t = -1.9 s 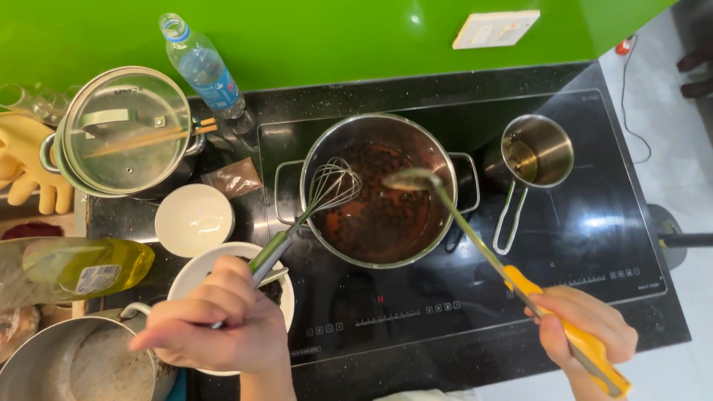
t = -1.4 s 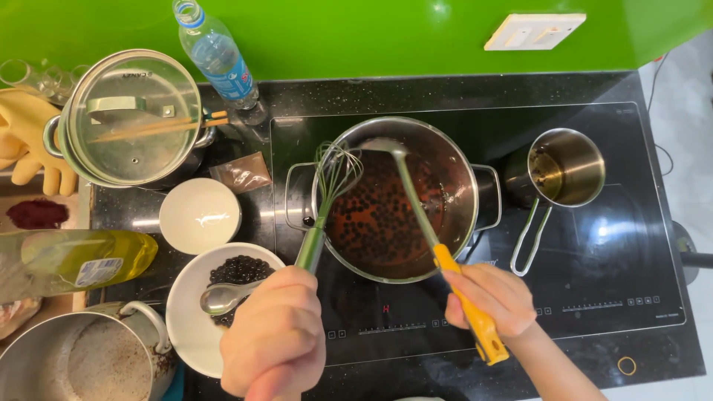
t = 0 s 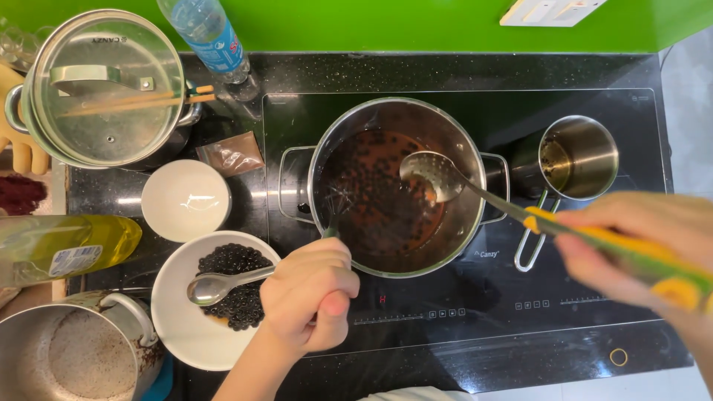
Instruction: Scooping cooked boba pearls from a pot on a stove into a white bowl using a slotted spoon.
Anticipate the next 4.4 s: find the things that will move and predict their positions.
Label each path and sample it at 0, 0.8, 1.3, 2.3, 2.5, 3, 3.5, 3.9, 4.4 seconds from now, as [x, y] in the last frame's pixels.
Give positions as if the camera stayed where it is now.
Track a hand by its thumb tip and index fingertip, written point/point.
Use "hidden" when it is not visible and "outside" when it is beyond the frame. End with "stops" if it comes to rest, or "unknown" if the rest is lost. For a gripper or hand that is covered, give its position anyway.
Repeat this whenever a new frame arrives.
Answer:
slotted spoon with yellow handle: [521, 215] [478, 200] [536, 200] [559, 176] [556, 175] [552, 174] [445, 190] [316, 296] [396, 195]
wire whisk with steel handle: [332, 232] [322, 235] [322, 262] [374, 309] [379, 305] [386, 304] [386, 296] [384, 283] [385, 296]
left hand: [357, 300]/[352, 294] outside/[343, 335] outside/[312, 391] outside outside outside outside/[435, 400] outside/[437, 393] outside/[427, 396]
right hand: [555, 242]/[556, 213] [565, 164]/[534, 188] [658, 195]/[612, 208] [712, 215]/[684, 215] [711, 207]/[683, 210] [704, 219]/[675, 219] [617, 193]/[582, 206] [393, 340]/[385, 313] [531, 159]/[490, 179]

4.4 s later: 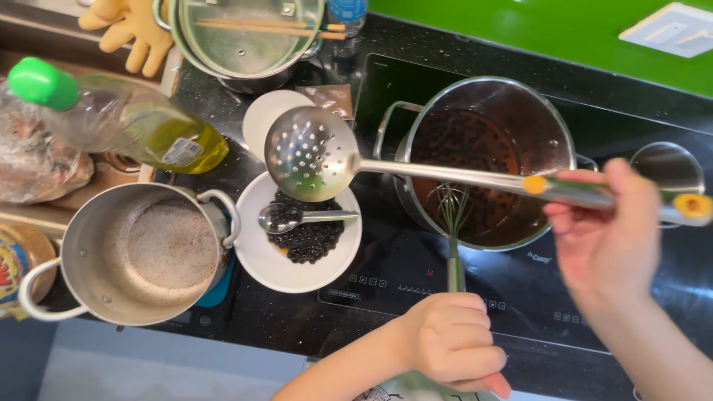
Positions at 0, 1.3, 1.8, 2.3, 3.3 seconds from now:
slotted spoon with yellow handle: [474, 178] [512, 283] [532, 230] [499, 265] [597, 214]
wire whisk with steel handle: [455, 262] [431, 224] [427, 230] [424, 244] [448, 210]
left hand: [517, 396]/[483, 358] [444, 356]/[448, 339] [443, 366]/[441, 346] [439, 361]/[430, 354] [501, 317]/[473, 283]
right hand: [627, 166]/[577, 179] [547, 362]/[553, 342] [545, 292]/[556, 275] [529, 332]/[532, 311] [669, 216]/[653, 214]

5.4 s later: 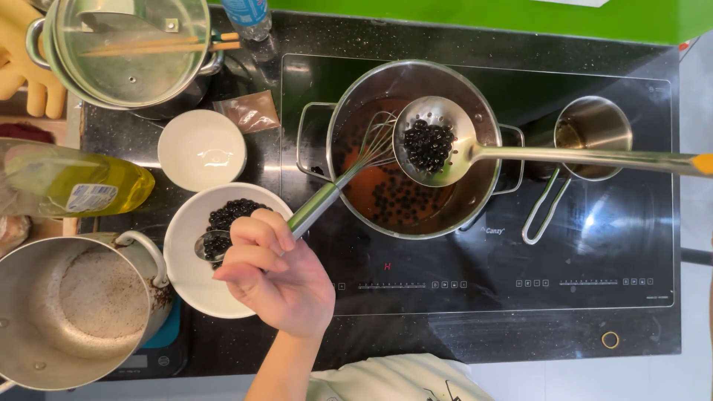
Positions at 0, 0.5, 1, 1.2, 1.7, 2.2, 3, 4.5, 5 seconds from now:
slotted spoon with yellow handle: hidden hidden [430, 121] [357, 171] [352, 149] [562, 137] [541, 194] [560, 176] [573, 150]
wire whisk with steel handle: [328, 194] [322, 209] [332, 219] [343, 221] [340, 217] [337, 212] [340, 185] [328, 193] [333, 207]
left hand: [220, 276]/[282, 272] [222, 267]/[276, 270] [289, 285]/[323, 289] [312, 286]/[342, 291] [314, 281]/[341, 288] [305, 296]/[320, 301] [355, 267]/[332, 273] [327, 294]/[316, 285] [337, 304]/[327, 293]

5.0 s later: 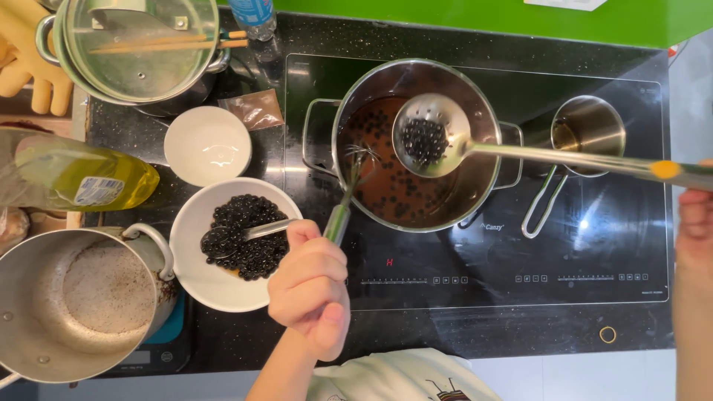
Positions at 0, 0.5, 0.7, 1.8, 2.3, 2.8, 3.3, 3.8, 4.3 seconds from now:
slotted spoon with yellow handle: [568, 158] [556, 141] [507, 128] [507, 151] [493, 188] [454, 181] [453, 242] [512, 213] [543, 202]
wire whisk with steel handle: [341, 212] [351, 212] [356, 219] [364, 224] [351, 197] [352, 184] [347, 185] [343, 186] [336, 198]
left hand: [346, 307]/[334, 297] [364, 308]/[340, 293] [381, 311]/[359, 298] [392, 325]/[361, 310] [382, 314]/[345, 294] [376, 319]/[339, 291] [368, 337]/[326, 307] [354, 306]/[321, 281] [349, 312]/[321, 288]
right hand: outside/[699, 199] [706, 159]/[693, 148] [665, 132]/[645, 126] [672, 191]/[632, 191] [544, 239]/[540, 218] [513, 200]/[501, 193] [517, 274]/[505, 256] [617, 207]/[579, 223] [696, 220]/[640, 225]

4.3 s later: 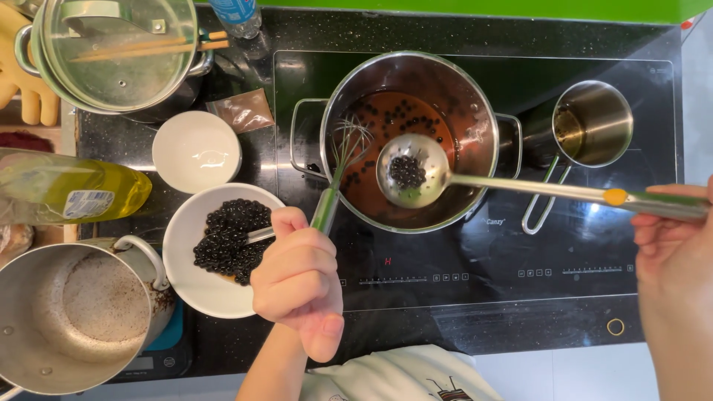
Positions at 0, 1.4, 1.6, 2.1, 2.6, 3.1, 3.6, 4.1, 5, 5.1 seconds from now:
slotted spoon with yellow handle: [551, 189] hidden [372, 205] [373, 191] [568, 145] [483, 181] [490, 244] [461, 187] [460, 259] [473, 244]
wire whisk with steel handle: [330, 196] [356, 225] [361, 223] [362, 221] [346, 213] [335, 161] [347, 148] [345, 147] [340, 142] [339, 144]
left hand: [344, 315]/[317, 288] [364, 312]/[341, 300] [381, 319]/[357, 305] [381, 316]/[357, 302] [353, 322]/[333, 299] [356, 253]/[323, 242] [371, 261]/[329, 244] [368, 278]/[326, 256] [357, 275]/[320, 251] [357, 272]/[319, 250]

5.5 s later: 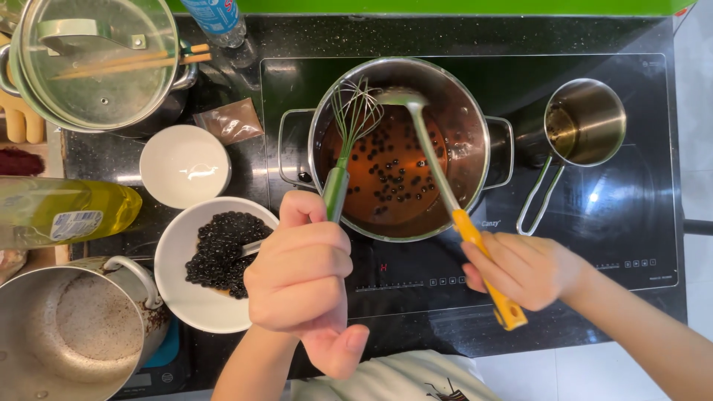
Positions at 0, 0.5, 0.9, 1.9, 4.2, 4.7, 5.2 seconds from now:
slotted spoon with yellow handle: [452, 205] [419, 231] [447, 279] [485, 169] hidden [346, 253] [526, 146]
wire whisk with steel handle: [338, 177] [330, 176] [330, 176] [346, 178] [357, 240] [344, 237] [343, 241]
left hand: [364, 322]/[322, 294] [357, 326]/[315, 296] [354, 322]/[313, 294] [378, 319]/[328, 294] [396, 354]/[362, 340] [372, 339]/[341, 327] [359, 341]/[333, 324]
right hand: [467, 262]/[472, 242] [444, 286]/[446, 270] [488, 341]/[488, 324] [558, 159]/[540, 155] unknown

